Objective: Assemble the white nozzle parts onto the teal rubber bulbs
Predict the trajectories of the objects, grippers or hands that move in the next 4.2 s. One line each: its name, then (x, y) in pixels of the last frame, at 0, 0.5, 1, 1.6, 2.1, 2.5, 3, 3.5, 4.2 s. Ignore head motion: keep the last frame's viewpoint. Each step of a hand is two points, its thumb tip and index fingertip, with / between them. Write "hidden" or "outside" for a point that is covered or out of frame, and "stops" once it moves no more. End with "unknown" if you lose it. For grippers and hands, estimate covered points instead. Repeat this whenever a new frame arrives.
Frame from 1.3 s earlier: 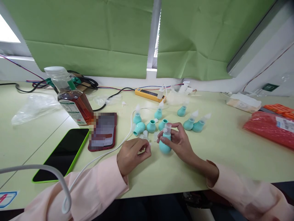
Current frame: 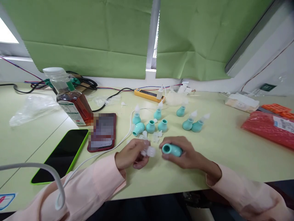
teal rubber bulb: (173, 150) (174, 128) (171, 122) stops
teal rubber bulb: (158, 114) (158, 114) (158, 114) (162, 104) (161, 161) (166, 149) (161, 153) (147, 168) (147, 165)
clear plastic connector: hidden hidden hidden (171, 100) (152, 160) (154, 145) (153, 147) (149, 152) (151, 147)
white nozzle tip: (160, 105) (160, 105) (160, 105) (178, 97) (146, 160) (144, 147) hidden hidden hidden
left hand: (152, 143)/(147, 157) (146, 146)/(150, 141) (149, 147)/(149, 144) (150, 146)/(149, 144) (152, 150)/(145, 162) (148, 141)/(143, 147) (147, 141)/(147, 138) (151, 143)/(155, 142) (144, 138)/(146, 136)
right hand: (163, 156)/(161, 151) (171, 121)/(168, 121) (169, 118)/(170, 119) (169, 103)/(169, 99) (151, 166)/(150, 159) (154, 152)/(152, 146) (152, 153)/(151, 146) (157, 148)/(154, 153) (149, 159)/(147, 158)

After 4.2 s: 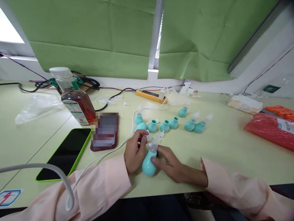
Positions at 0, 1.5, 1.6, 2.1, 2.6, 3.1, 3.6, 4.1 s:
teal rubber bulb: (149, 165) (162, 157) (161, 157) (164, 160) (174, 144) (164, 151) (161, 167) (175, 141)
clear plastic connector: (153, 147) (159, 142) (159, 142) (157, 144) (167, 130) (150, 146) (148, 158) (148, 149)
left hand: (146, 138)/(148, 136) (154, 147)/(157, 147) (154, 147)/(158, 146) (154, 146)/(153, 148) (148, 139)/(147, 141) (149, 142)/(151, 142) (154, 141)/(148, 158) (156, 152)/(151, 148)
right hand: (152, 158)/(149, 158) (161, 150)/(156, 150) (161, 150)/(155, 147) (160, 151)/(158, 155) (172, 139)/(168, 141) (156, 155)/(158, 154) (157, 172)/(159, 174) (177, 134)/(175, 135)

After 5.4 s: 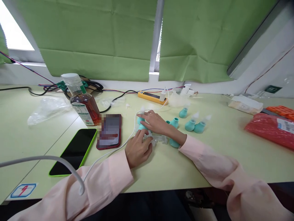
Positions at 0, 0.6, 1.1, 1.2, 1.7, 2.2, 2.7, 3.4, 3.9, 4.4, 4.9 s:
teal rubber bulb: (141, 121) (162, 151) (162, 158) (166, 159) (163, 155) (165, 151) (161, 159) (185, 126) (178, 131) (175, 129) (175, 129)
clear plastic connector: hidden (154, 148) (154, 154) (158, 148) (156, 150) (154, 148) (151, 144) (148, 139) (142, 130) (158, 140) (158, 142)
white nozzle tip: (141, 112) (147, 147) (148, 146) hidden hidden hidden hidden hidden hidden hidden hidden
left hand: (150, 144)/(153, 140) (151, 146)/(145, 150) (149, 135)/(147, 152) (151, 137)/(149, 146) (153, 149)/(151, 135) (157, 154)/(157, 143) (157, 154)/(151, 163) (154, 138)/(149, 137) (146, 133)/(143, 127) (156, 143)/(158, 134) (156, 148)/(157, 145)
right hand: (141, 122)/(137, 116) (165, 160)/(163, 163) (160, 165)/(161, 167) (162, 160)/(162, 164) (158, 156)/(156, 148) (161, 154)/(155, 146) (154, 164)/(156, 163) (182, 129)/(180, 126) (181, 130)/(177, 128) (161, 149)/(158, 139) (158, 149)/(165, 149)

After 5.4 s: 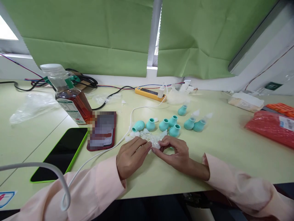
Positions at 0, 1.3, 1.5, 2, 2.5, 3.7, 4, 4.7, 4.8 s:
teal rubber bulb: (199, 126) (199, 126) (199, 126) (199, 126) (199, 126) (200, 121) (203, 114) (158, 162) (160, 155)
clear plastic connector: hidden hidden hidden hidden hidden (205, 114) (209, 109) (160, 149) (159, 151)
white nozzle tip: (209, 115) (209, 115) (209, 115) (209, 115) hidden (209, 112) (214, 106) (162, 141) (159, 149)
left hand: (149, 149)/(152, 146) (146, 134)/(148, 139) (140, 133)/(140, 132) (137, 137)/(140, 138) (132, 174)/(129, 175) (141, 148)/(143, 150) (144, 149)/(146, 148) (160, 176)/(150, 165) (156, 172)/(141, 165)
right hand: (155, 149)/(162, 150) (159, 144)/(166, 145) (159, 144)/(161, 142) (159, 144)/(158, 140) (200, 111)/(211, 95) (203, 117)/(202, 112) (206, 110)/(207, 103) (161, 151)/(152, 151) (157, 155)/(150, 154)

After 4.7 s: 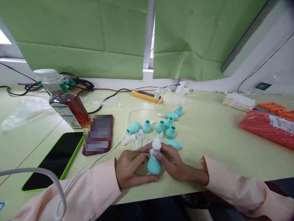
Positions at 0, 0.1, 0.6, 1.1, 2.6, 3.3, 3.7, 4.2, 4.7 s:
teal rubber bulb: (154, 165) (156, 157) (157, 165) (149, 164) (154, 162) (153, 164) (160, 160) (157, 161) (162, 156)
clear plastic connector: (156, 152) (154, 154) (147, 163) (141, 172) (150, 146) (149, 147) (151, 147) (148, 147) (153, 143)
white nozzle tip: (157, 144) (154, 151) (137, 155) (138, 147) hidden hidden hidden hidden hidden
left hand: (156, 178)/(146, 167) (152, 175)/(137, 169) (141, 140)/(135, 157) (143, 140)/(138, 146) (146, 152)/(147, 149) (144, 152)/(145, 155) (143, 148)/(141, 151) (146, 150)/(144, 152) (141, 143)/(140, 148)
right hand: (156, 153)/(147, 154) (152, 157)/(146, 157) (147, 172)/(145, 165) (144, 179)/(135, 166) (154, 149)/(151, 143) (152, 150)/(151, 150) (156, 144)/(152, 144) (153, 145)/(150, 146) (157, 141)/(154, 141)

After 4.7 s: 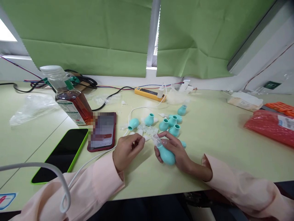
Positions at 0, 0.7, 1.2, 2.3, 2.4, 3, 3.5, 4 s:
teal rubber bulb: (166, 154) (161, 160) (166, 157) (189, 125) stops
teal bulb with clear connector: (182, 110) (182, 110) (182, 110) (182, 110) (182, 110) (165, 153) (164, 151) (158, 151)
clear plastic connector: (157, 141) (147, 145) (140, 148) (158, 148) (158, 148) hidden hidden hidden
white nozzle tip: hidden hidden hidden hidden hidden (147, 154) (140, 139) hidden
left hand: (145, 140)/(144, 146) (154, 155)/(145, 169) (144, 136)/(138, 160) (148, 151)/(149, 147) (149, 152)/(150, 149) (154, 159)/(147, 155) (147, 139)/(144, 142) (152, 151)/(149, 149)
right hand: (162, 139)/(158, 139) (150, 168)/(152, 161) (158, 165)/(158, 157) (183, 109)/(187, 105) (183, 108)/(185, 107) (158, 157)/(161, 154) (155, 156)/(159, 153) (154, 154)/(154, 146)

